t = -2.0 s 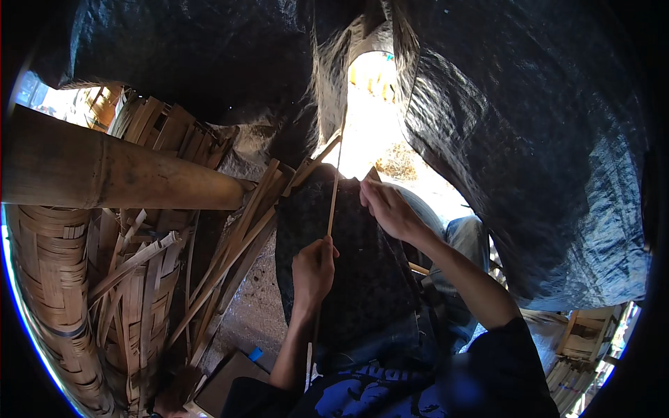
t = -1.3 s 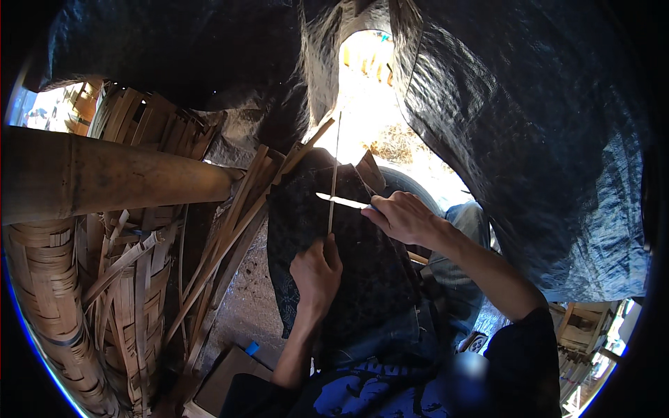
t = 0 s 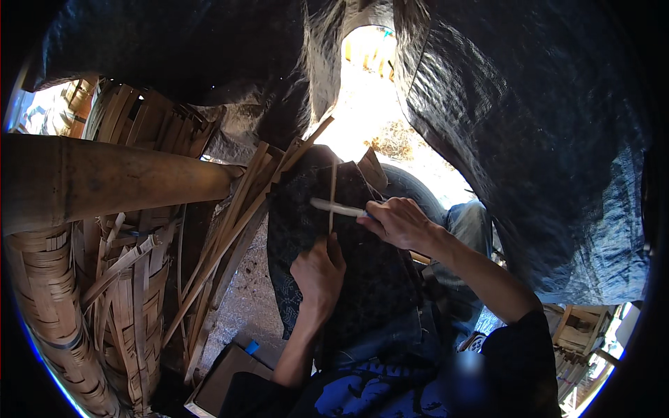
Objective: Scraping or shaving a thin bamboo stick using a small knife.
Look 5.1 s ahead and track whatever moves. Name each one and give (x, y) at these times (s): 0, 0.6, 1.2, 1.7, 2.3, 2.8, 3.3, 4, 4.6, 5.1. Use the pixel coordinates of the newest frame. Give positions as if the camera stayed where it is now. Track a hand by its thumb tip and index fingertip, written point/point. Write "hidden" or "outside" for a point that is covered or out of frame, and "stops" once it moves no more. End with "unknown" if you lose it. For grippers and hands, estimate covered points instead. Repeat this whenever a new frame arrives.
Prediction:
small knife with blue handle: (355, 212) (352, 219) (349, 225) (355, 190) (364, 143) (368, 210) (352, 217) (355, 159) (350, 158) (362, 204)
left hand: (332, 235)/(328, 249) (330, 236)/(334, 252) (314, 232)/(330, 250) (319, 233)/(335, 253) (332, 235)/(345, 245) (339, 230)/(342, 227) (330, 232)/(335, 231) stops
right hand: (360, 220)/(381, 219) (376, 115)/(386, 128) (356, 230)/(369, 227) (387, 129)/(397, 144) (344, 156)/(345, 165) (379, 215)/(387, 214) (363, 227)/(372, 220) (363, 169)/(370, 162) (337, 171)/(337, 181) (373, 212)/(382, 215)

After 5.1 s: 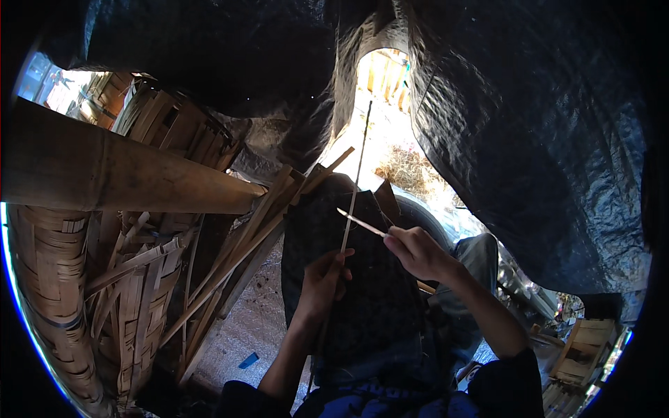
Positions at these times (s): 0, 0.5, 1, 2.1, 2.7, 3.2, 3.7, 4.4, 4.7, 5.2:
thin bamboo stick: (345, 238) (341, 245) (342, 246) (343, 231) (342, 245) (353, 246) (349, 243) (320, 239) (338, 244) (341, 249)
small knife with blue handle: (376, 231) (371, 243) (373, 183) (369, 246) (369, 242) (370, 213) (380, 210) (395, 206) (413, 205) (361, 241)
left hand: (342, 255)/(351, 256) (341, 257)/(352, 257) (340, 267)/(350, 267) (339, 253)/(353, 264) (340, 254)/(353, 266) (349, 262)/(359, 268) (348, 257)/(359, 265) (324, 258)/(338, 267) (330, 260)/(342, 267) (337, 263)/(344, 267)
right hand: (386, 239)/(394, 242) (375, 252)/(391, 247) (381, 193)/(394, 195) (375, 255)/(393, 255) (374, 251)/(392, 243) (376, 224)/(394, 222) (392, 131)/(404, 155) (395, 210)/(399, 221) (412, 216)/(417, 225) (369, 249)/(382, 243)

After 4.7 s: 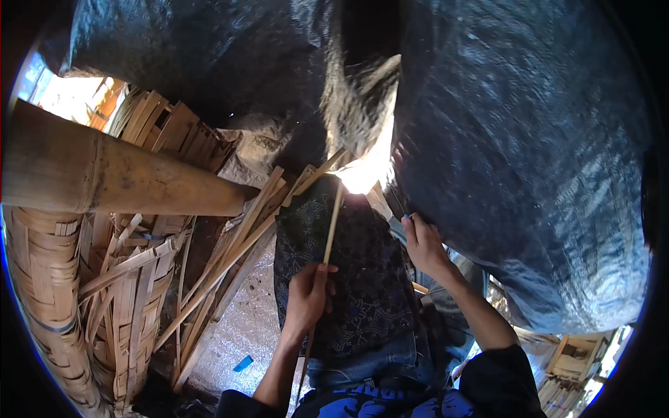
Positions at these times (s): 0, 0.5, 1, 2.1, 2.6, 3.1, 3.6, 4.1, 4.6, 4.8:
thin bamboo stick: (328, 249) (332, 254) (333, 260) (332, 263) (330, 261) (332, 266) (330, 266) (332, 261) (332, 263) (329, 267)
small knife with blue handle: (403, 210) (351, 246) (355, 221) (354, 253) (352, 250) (362, 211) (359, 205) (355, 198) (356, 256) (356, 260)
left hand: (321, 264)/(333, 272) (327, 268)/(335, 271) (329, 273)/(337, 279) (333, 276)/(336, 277) (331, 274)/(336, 275) (331, 284)/(335, 284) (328, 290)/(334, 291) (327, 280)/(338, 288) (323, 270)/(341, 284) (321, 270)/(339, 282)
right hand: (402, 222)/(406, 230) (359, 254)/(372, 247) (359, 233)/(372, 230) (368, 266)/(370, 247) (358, 260)/(371, 252) (367, 220)/(379, 217) (373, 182)/(380, 190) (337, 214)/(346, 218) (367, 264)/(376, 257) (363, 268)/(376, 262)

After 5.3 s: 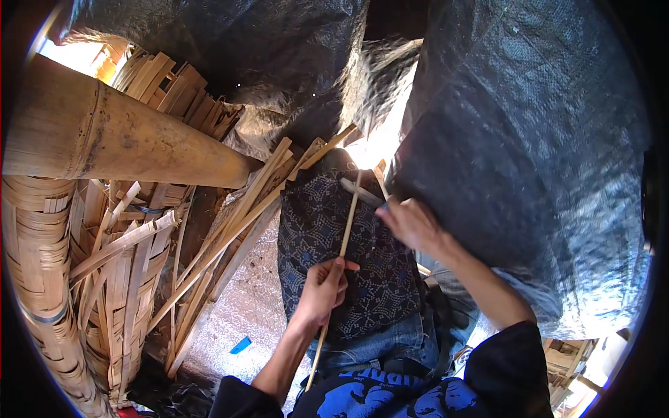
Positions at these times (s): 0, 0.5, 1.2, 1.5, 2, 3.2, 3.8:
small knife with blue handle: (373, 200) (371, 213) (368, 233) (365, 230) (366, 233) (381, 174) (365, 224)
left hand: (341, 258)/(357, 270) (335, 264)/(351, 274) (342, 257)/(350, 260) (340, 255)/(348, 255) (341, 258)/(347, 257) (337, 250)/(350, 260) (326, 243)/(340, 257)
right hand: (380, 212)/(393, 217) (394, 145)/(399, 161) (378, 244)/(387, 231) (371, 240)/(387, 236) (370, 243)/(387, 238) (368, 178)/(369, 190) (372, 232)/(386, 233)

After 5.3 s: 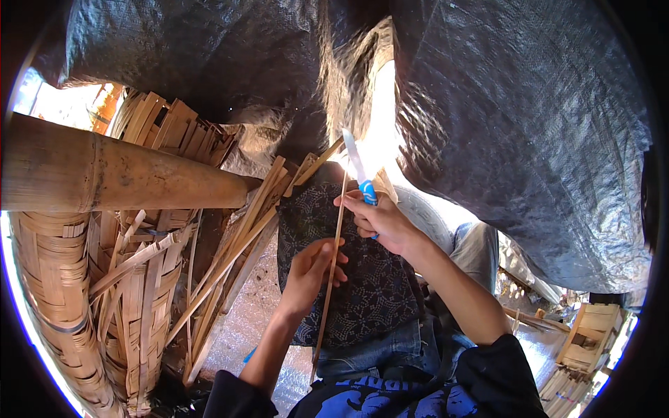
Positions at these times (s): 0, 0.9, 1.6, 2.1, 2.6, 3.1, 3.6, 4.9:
small knife with blue handle: (364, 182) (371, 233) (365, 226) (374, 167) (365, 226) (362, 210) (363, 207) (376, 154)
left hand: (325, 243)/(340, 243) (347, 246)/(345, 242) (345, 246)/(342, 241) (345, 244)/(343, 242) (344, 245)/(342, 242) (342, 244)/(339, 241) (343, 246)/(341, 243) (335, 242)/(345, 243)
right hand: (346, 199)/(338, 206) (374, 243)/(395, 239) (367, 235)/(389, 233) (381, 175)/(395, 176) (369, 233)/(390, 230) (367, 220)/(386, 212) (368, 211)/(388, 206) (383, 155)/(391, 160)

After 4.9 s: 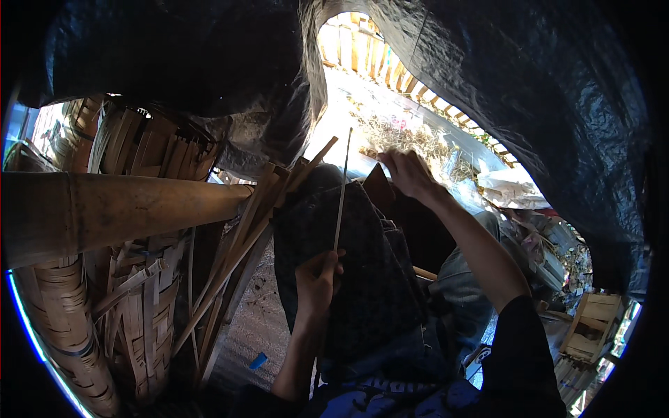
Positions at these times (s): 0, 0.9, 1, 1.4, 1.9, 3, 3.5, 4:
small knife with blue handle: (374, 156) (374, 212) (369, 208) (368, 176) hidden (367, 224) (358, 237) (373, 163)
left hand: (333, 254)/(343, 253) (347, 258)/(343, 254) (344, 258)/(341, 254) (346, 259)/(343, 257) (345, 251)/(346, 249) (340, 249)/(342, 250) (338, 251)/(343, 253) (342, 256)/(344, 255)
right hand: (382, 156)/(390, 161) (375, 221)/(395, 220) (371, 217)/(392, 216) (373, 181)/(395, 184) (410, 170)/(412, 171) (377, 236)/(380, 223) (364, 245)/(381, 240) (377, 173)/(388, 171)

